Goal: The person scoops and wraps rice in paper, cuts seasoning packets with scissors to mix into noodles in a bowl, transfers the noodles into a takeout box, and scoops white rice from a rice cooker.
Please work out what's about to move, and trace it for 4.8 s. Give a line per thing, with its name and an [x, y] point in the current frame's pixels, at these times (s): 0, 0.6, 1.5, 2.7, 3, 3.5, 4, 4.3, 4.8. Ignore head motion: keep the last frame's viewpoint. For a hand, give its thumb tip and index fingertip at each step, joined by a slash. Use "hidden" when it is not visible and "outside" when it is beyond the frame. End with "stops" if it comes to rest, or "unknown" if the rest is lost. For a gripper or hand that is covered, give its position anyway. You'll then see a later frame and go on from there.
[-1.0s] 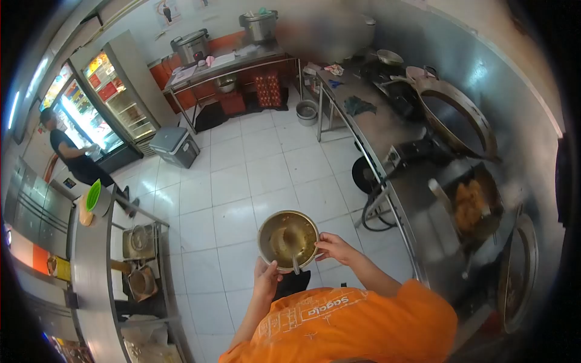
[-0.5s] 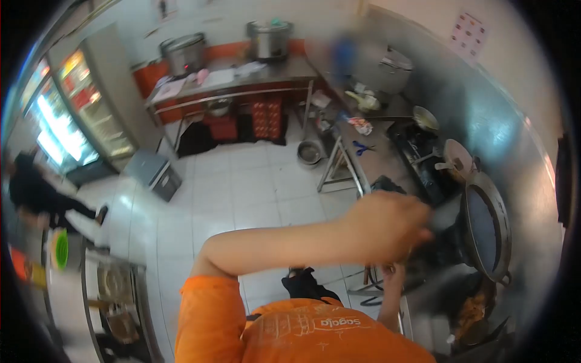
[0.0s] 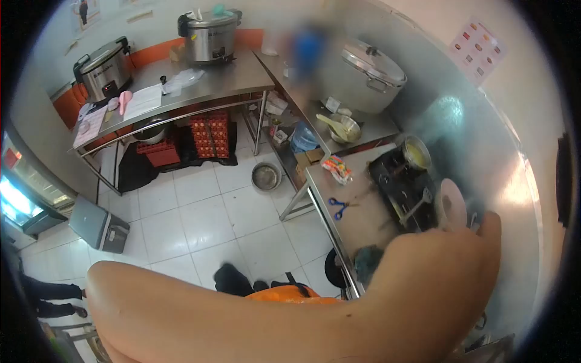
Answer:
black square grill pan: hidden [289, 2] [317, 14] [318, 70] stops
blue insulated bucket: [308, 53] [308, 53] [308, 53] [308, 53] [308, 53] [306, 47] [306, 43] stops
small clear plastic cup: hidden [289, 70] [289, 70] [279, 60] [274, 56] stops
left hand: [447, 306]/[462, 278] [244, 66]/[245, 67] [233, 56]/[232, 58] [275, 55]/[276, 54] [270, 53]/[271, 50] [250, 55]/[250, 55] [234, 68]/[232, 69] stops
right hand: [403, 280]/[405, 281] [357, 155]/[357, 153] [309, 31]/[306, 33] [303, 58]/[307, 60] [311, 39]/[313, 41] [314, 39]/[314, 40] [310, 42]/[310, 46] [304, 49]/[308, 50] [301, 53]/[304, 55]

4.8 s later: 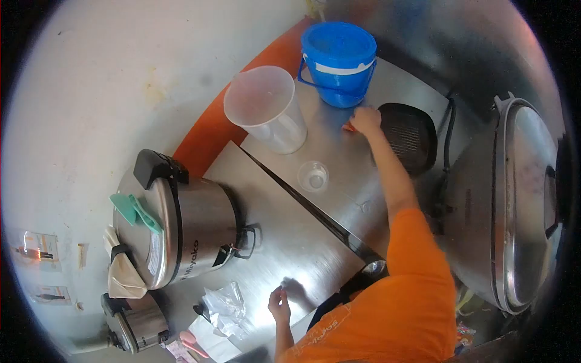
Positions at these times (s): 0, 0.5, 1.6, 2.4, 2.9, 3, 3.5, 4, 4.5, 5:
blue insulated bucket: [340, 74] [340, 74] [341, 73] [340, 235] [282, 308] [281, 307] [272, 289] stops
round blue bucket lid: [339, 43] [339, 43] [339, 43] [332, 152] [262, 301] [259, 305] [188, 348] [240, 320] [219, 334] [219, 334]
small orange seasoning packet: [349, 127] [366, 136] [364, 137] [364, 137] [364, 137] [364, 137] [364, 137] [364, 137] hidden hidden
teal plastic scoop: [133, 211] [133, 211] [133, 211] [133, 211] [133, 211] [133, 211] [133, 211] [133, 211] [129, 206] [153, 248]
left hand: [284, 291]/[282, 288] [290, 288]/[288, 285] [289, 295]/[288, 292] outside [263, 313]/[258, 303] [261, 314]/[251, 305] [194, 342]/[185, 341] [245, 319]/[238, 315] [135, 303]/[111, 295] [128, 280]/[106, 270]
right hand: [354, 118]/[359, 114] [372, 130]/[381, 129] [362, 90]/[369, 76] [390, 266]/[390, 226] [321, 314]/[312, 290] [319, 310]/[310, 288] [324, 271]/[318, 260] [150, 304]/[140, 294] [146, 225]/[138, 205] [184, 283]/[179, 258]

